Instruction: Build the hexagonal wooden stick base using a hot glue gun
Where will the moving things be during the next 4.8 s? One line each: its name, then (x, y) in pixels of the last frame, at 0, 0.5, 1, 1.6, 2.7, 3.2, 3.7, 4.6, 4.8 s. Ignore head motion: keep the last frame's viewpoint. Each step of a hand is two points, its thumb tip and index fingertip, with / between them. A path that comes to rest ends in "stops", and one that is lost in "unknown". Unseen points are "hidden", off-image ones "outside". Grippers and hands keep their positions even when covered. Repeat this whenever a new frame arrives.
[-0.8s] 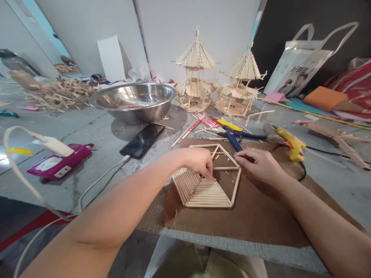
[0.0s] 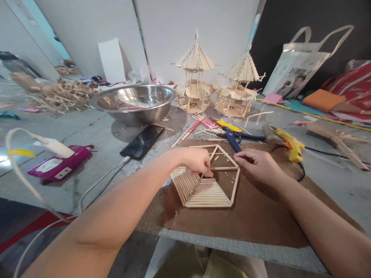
blue-handled cutter: (231, 137) (231, 137) (231, 137) (231, 137) (232, 137) (240, 123) (258, 104) (294, 123) (256, 135)
short wooden stick: (208, 178) (213, 147) (208, 179) (208, 180) (218, 147) (216, 138) (219, 135) (217, 131) (219, 130)
left hand: (213, 177)/(202, 179) (218, 151)/(206, 157) (211, 179)/(210, 179) (211, 181)/(208, 181) (222, 150)/(221, 152) (218, 137)/(216, 142) (223, 137)/(221, 143) (221, 132)/(220, 139) (223, 136)/(225, 131)
right hand: (238, 159)/(234, 161) (239, 159)/(234, 160) (238, 158)/(234, 160) (239, 158)/(235, 160) (238, 151)/(240, 151) (253, 140)/(252, 142) (278, 138)/(262, 147) (264, 145)/(266, 135) (247, 153)/(254, 136)

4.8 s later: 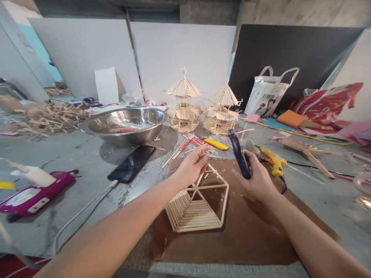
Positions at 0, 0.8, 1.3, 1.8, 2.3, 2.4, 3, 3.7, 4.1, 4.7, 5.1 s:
blue-handled cutter: (239, 154) (226, 163) (225, 164) (225, 163) (224, 163) (224, 163) (229, 159) (226, 164) stops
short wooden stick: (207, 151) (209, 157) (209, 157) (210, 158) (209, 159) (209, 159) (208, 172) (199, 202) (200, 201) (203, 197) (208, 160)
left hand: (211, 156)/(213, 151) (211, 162)/(210, 168) (212, 163)/(210, 171) (213, 164)/(212, 172) (214, 162)/(212, 173) (213, 161)/(211, 173) (209, 176)/(209, 177) (201, 200)/(203, 201) (201, 201)/(204, 203) (204, 197)/(206, 197) (213, 168)/(207, 168)
right hand: (234, 170)/(239, 154) (231, 178)/(230, 159) (232, 179)/(228, 161) (238, 180)/(229, 162) (234, 179)/(229, 166) (234, 178)/(229, 166) (230, 171)/(236, 163) (229, 176)/(232, 163) (229, 177)/(232, 163) (231, 174)/(234, 161) (231, 177)/(229, 160)

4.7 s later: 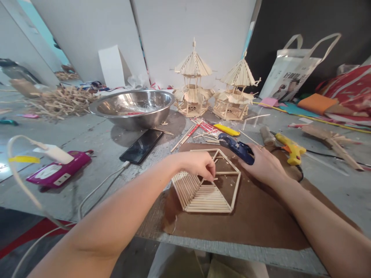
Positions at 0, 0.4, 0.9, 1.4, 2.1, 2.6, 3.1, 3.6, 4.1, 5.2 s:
short wooden stick: (210, 180) (218, 144) (217, 144) (216, 144) (217, 145) (217, 145) (220, 147) (209, 183) stops
left hand: (212, 180)/(213, 180) (223, 152)/(217, 152) (226, 148)/(220, 150) (225, 149)/(222, 152) (225, 149)/(221, 155) (227, 148)/(222, 152) (223, 152)/(221, 155) (212, 183)/(212, 181) (211, 186)/(211, 186) (209, 185)/(210, 183)
right hand: (240, 160)/(244, 146) (241, 162)/(239, 145) (238, 163)/(237, 147) (239, 163)/(238, 148) (241, 163)/(238, 148) (241, 163)/(238, 151) (244, 159)/(244, 151) stops

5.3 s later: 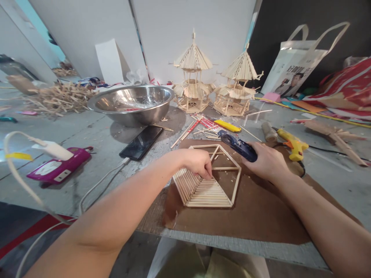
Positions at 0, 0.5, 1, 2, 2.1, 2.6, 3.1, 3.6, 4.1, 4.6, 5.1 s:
blue-handled cutter: (238, 144) (238, 144) (238, 145) (243, 129) (239, 127) (237, 135) stops
yellow hot glue gun: (294, 141) (294, 141) (294, 141) (294, 141) (294, 141) (294, 141) (291, 141) (289, 120) (272, 129) (255, 147) (252, 149)
short wooden stick: (209, 179) (208, 179) (208, 179) (207, 177) (206, 178) (206, 177) (214, 153) (209, 137) (207, 132) (210, 135) (212, 136)
left hand: (210, 181)/(210, 179) (209, 180)/(209, 180) (209, 180)/(208, 181) (207, 179)/(206, 181) (207, 179)/(206, 180) (208, 180)/(207, 180) (219, 158)/(215, 158) (213, 135)/(211, 137) (212, 131)/(209, 134) stops
right hand: (241, 157)/(244, 147) (242, 157)/(243, 146) (241, 157)/(243, 146) (239, 143)/(253, 139) (237, 138)/(251, 136) (233, 133)/(244, 131) (288, 143)/(297, 147) (286, 127)/(294, 127) (252, 144)/(252, 140) (238, 156)/(242, 153) (239, 157)/(242, 154)

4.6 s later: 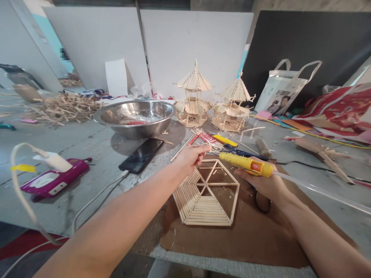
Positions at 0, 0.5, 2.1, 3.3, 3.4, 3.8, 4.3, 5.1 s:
yellow hot glue gun: (252, 164) (250, 166) (255, 163) (261, 157) (261, 157) (261, 157) (267, 154) (265, 155)
short wooden stick: (210, 151) (212, 152) (215, 151) (216, 152) (216, 152) (216, 152) (209, 187) (209, 194)
left hand: (212, 146)/(211, 150) (214, 147)/(212, 150) (216, 149)/(213, 152) (221, 154)/(218, 155) (220, 154)/(217, 155) (219, 153)/(216, 154) (212, 189)/(212, 188) (212, 195)/(211, 194)
right hand: (237, 172)/(241, 169) (238, 172)/(241, 170) (242, 171)/(243, 165) (242, 166)/(243, 158) (243, 166)/(243, 158) (243, 167)/(245, 158) (249, 160)/(255, 162) (247, 161)/(257, 166)

